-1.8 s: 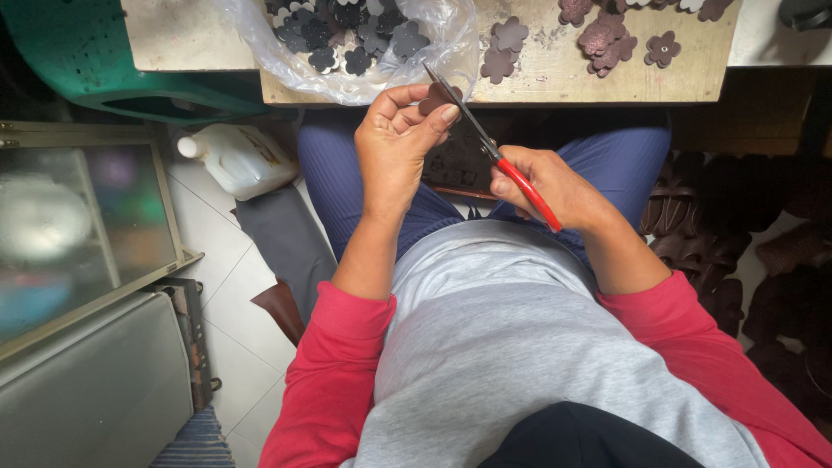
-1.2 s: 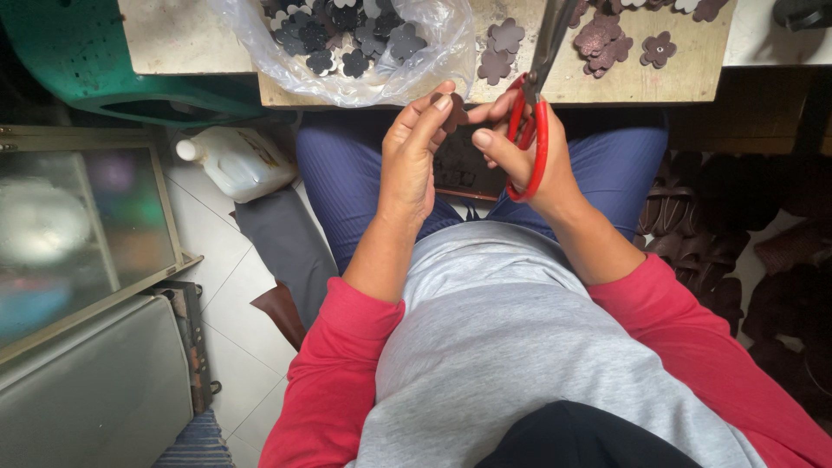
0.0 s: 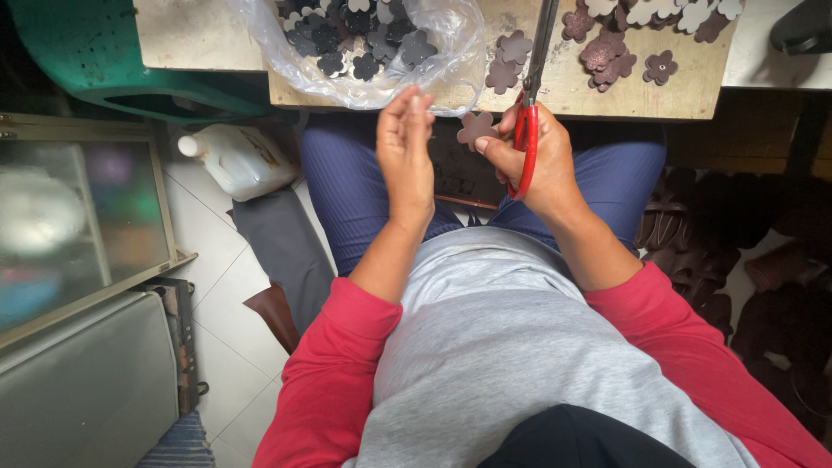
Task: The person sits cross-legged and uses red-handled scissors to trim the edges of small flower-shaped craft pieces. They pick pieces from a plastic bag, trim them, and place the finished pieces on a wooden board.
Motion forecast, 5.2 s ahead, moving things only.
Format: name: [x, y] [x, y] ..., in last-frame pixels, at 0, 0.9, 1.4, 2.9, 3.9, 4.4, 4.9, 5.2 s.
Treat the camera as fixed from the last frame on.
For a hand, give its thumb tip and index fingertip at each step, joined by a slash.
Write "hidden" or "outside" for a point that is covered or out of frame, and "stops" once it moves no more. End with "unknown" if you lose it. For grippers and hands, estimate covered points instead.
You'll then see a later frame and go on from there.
red-handled scissors: [529, 101] [546, 111] [506, 171] [534, 121] [555, 88] [542, 89] [545, 108] [547, 117]
brown flower cutout: [477, 129] [487, 136] [473, 151] [484, 150] hidden hidden hidden hidden
brown flower cutout: hidden hidden hidden hidden hidden [405, 60] [492, 146] [480, 149]
left hand: [427, 108]/[419, 90] [479, 135]/[468, 110] [468, 141]/[446, 95] [483, 153]/[478, 132] [324, 26]/[311, 24] [395, 79]/[396, 82] [483, 149]/[484, 137] [471, 143]/[470, 132]
right hand: [480, 144]/[505, 131] [488, 152]/[515, 137] [500, 198]/[497, 190] [487, 168]/[510, 152] [510, 125]/[536, 119] [489, 137]/[516, 122] [491, 152]/[520, 134] [496, 161]/[526, 148]

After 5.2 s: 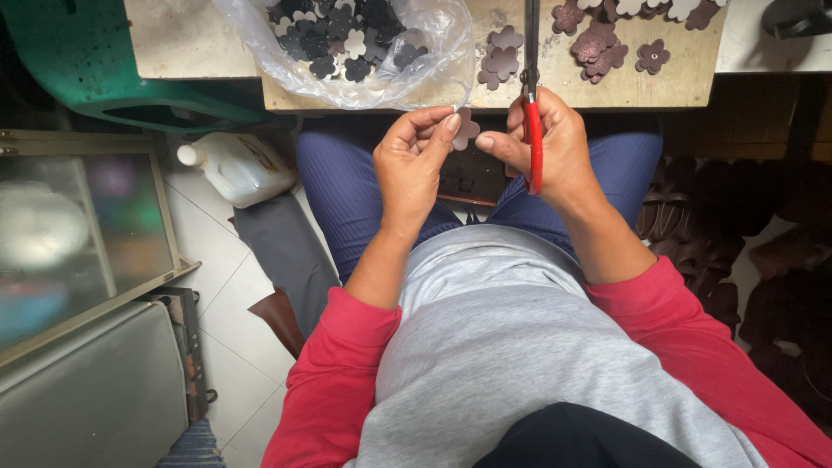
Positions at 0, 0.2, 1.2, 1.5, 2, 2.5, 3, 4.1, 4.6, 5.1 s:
red-handled scissors: [530, 91] [532, 95] [544, 93] [564, 84] [551, 89] [546, 89] [565, 58] [524, 59] [537, 67] [561, 90]
brown flower cutout: [463, 129] [478, 127] [483, 129] [485, 142] [485, 143] [483, 138] [501, 101] hidden hidden hidden
brown flower cutout: hidden hidden hidden hidden hidden hidden hidden hidden [466, 98] [488, 129]
left hand: [453, 122]/[452, 111] [461, 121]/[456, 110] [469, 124]/[464, 118] [479, 139]/[480, 123] [469, 137]/[449, 107] [474, 133]/[464, 124] [414, 101]/[411, 94] [310, 8]/[303, 3] [453, 106]/[428, 67] [472, 140]/[459, 105]
right hand: [480, 141]/[511, 125] [479, 141]/[506, 125] [483, 141]/[512, 121] [497, 128]/[529, 109] [496, 137]/[523, 117] [493, 137]/[517, 115] [513, 100]/[539, 84] [493, 95]/[509, 85] [495, 104]/[508, 98] [496, 126]/[529, 112]

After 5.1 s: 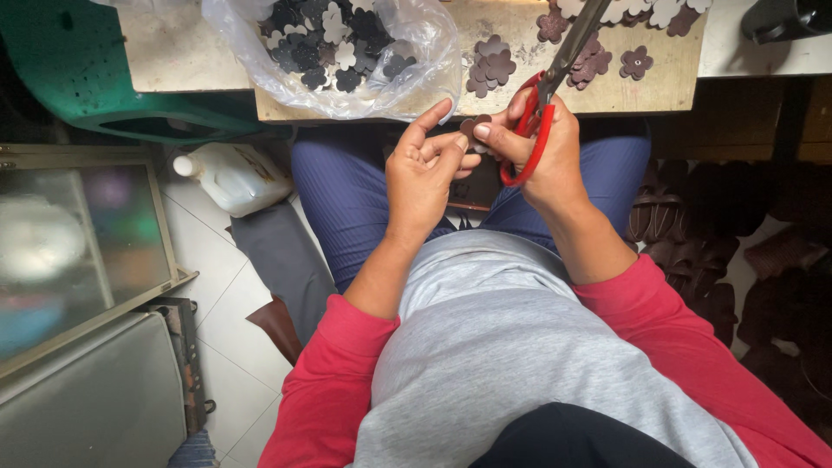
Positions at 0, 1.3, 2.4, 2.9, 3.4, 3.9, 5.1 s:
red-handled scissors: [546, 91] [516, 107] [533, 101] [523, 103] [550, 49] [532, 57] [515, 82]
brown flower cutout: [476, 131] [472, 139] [476, 145] [469, 133] [491, 79] hidden hidden
left hand: [460, 143]/[446, 109] [461, 135]/[461, 136] [464, 134]/[454, 114] [460, 129]/[452, 120] [369, 71]/[368, 69] [357, 62]/[329, 25] [341, 45]/[327, 25]
right hand: [483, 129]/[515, 114] [471, 149]/[493, 136] [479, 142]/[506, 128] [472, 144]/[498, 131] [499, 87]/[526, 76] [493, 97]/[512, 86] [480, 118]/[497, 106]

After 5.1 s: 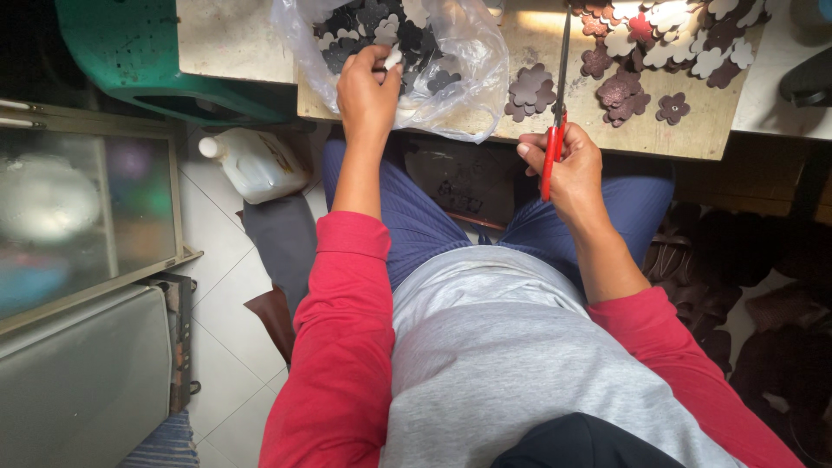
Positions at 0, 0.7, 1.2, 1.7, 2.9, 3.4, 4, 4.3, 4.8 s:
red-handled scissors: [559, 117] [555, 119] [555, 119] [593, 127] [581, 137] [572, 139] [570, 134] [580, 111] [612, 61]
brown flower cutout: hidden hidden [425, 66] [518, 160] [515, 164] [519, 159] [511, 168] [528, 142] [551, 99]
left hand: [399, 64]/[388, 45] [405, 73]/[392, 65] [413, 72]/[407, 72] [503, 167]/[489, 161] [511, 162]/[502, 138] [510, 161]/[511, 151] [511, 159]/[506, 158] [459, 114]/[455, 113] [417, 91]/[403, 61]
right hand: [521, 146]/[539, 138] [519, 149]/[535, 144] [512, 152]/[536, 146] [536, 145]/[554, 143] [528, 159]/[553, 154] [518, 169]/[539, 161] [520, 167]/[545, 158] [530, 143]/[557, 136] [569, 87]/[589, 79]

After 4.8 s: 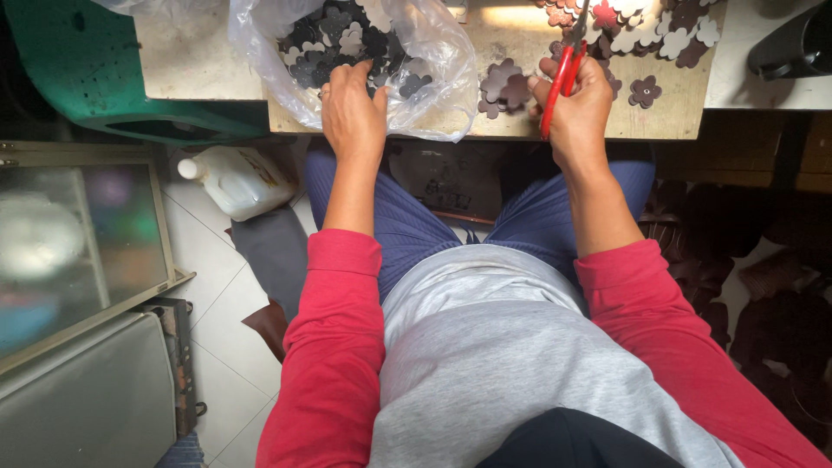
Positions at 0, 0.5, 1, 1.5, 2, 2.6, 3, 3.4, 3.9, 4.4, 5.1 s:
red-handled scissors: [573, 47] [553, 95] [539, 109] [531, 112] [530, 112] [506, 81] [501, 110] [516, 117] [538, 118] [562, 113] [668, 86]
brown flower cutout with metal stud: hidden hidden hidden [367, 61] [375, 73] [456, 121] [464, 138] [473, 152] [475, 159] [518, 146] [640, 90]
left hand: [384, 92]/[367, 63] [389, 90]/[362, 60] [396, 94]/[377, 65] [357, 63]/[358, 57] [372, 68]/[349, 40] [444, 120]/[441, 96] [450, 131]/[447, 111] [469, 143]/[454, 112] [429, 121]/[428, 108] [451, 134]/[455, 133] [352, 50]/[342, 25]
right hand: [534, 76]/[553, 67] [514, 124]/[533, 118] [503, 141]/[521, 136] [498, 143]/[515, 140] [498, 142]/[514, 139] [459, 119]/[483, 104] [466, 152]/[484, 133] [476, 149]/[497, 140] [485, 157]/[509, 143] [529, 146]/[547, 132] [622, 99]/[651, 89]

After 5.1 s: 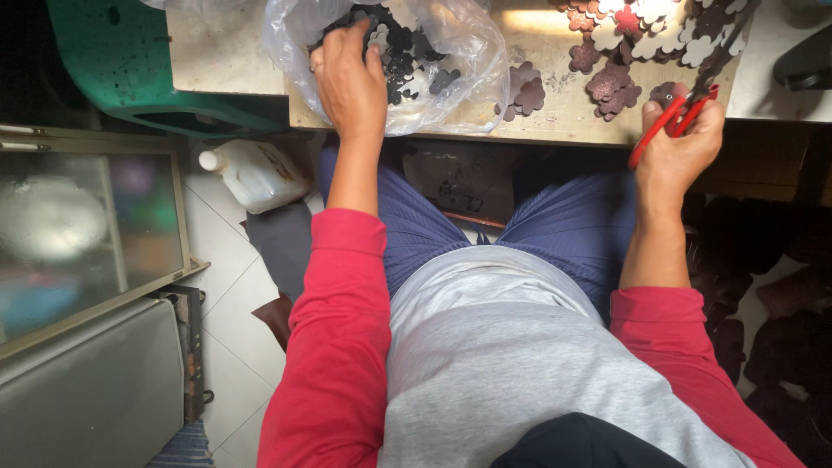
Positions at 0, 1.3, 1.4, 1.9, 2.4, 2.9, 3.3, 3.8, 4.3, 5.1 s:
red-handled scissors: [697, 94] [580, 115] [575, 117] [571, 123] [515, 150] [555, 113] [559, 121] [575, 116] [568, 116] [560, 126]
brown flower cutout: hidden hidden hidden hidden hidden [498, 140] [502, 158] [496, 155] [500, 157] [498, 166]
left hand: [376, 48]/[367, 22] [417, 81]/[383, 50] [412, 68]/[388, 42] [383, 57]/[375, 79] [381, 54]/[374, 49] [491, 140]/[493, 135] [492, 145]/[489, 129] [486, 148]/[486, 138] [490, 149]/[490, 138] [472, 143]/[472, 135]
right hand: [648, 105]/[679, 96] [549, 138]/[567, 129] [547, 141]/[565, 134] [543, 146]/[559, 138] [498, 175]/[517, 165] [505, 146]/[530, 137] [507, 157]/[532, 148] [527, 147]/[550, 141] [520, 154]/[546, 143] [510, 163]/[536, 151]

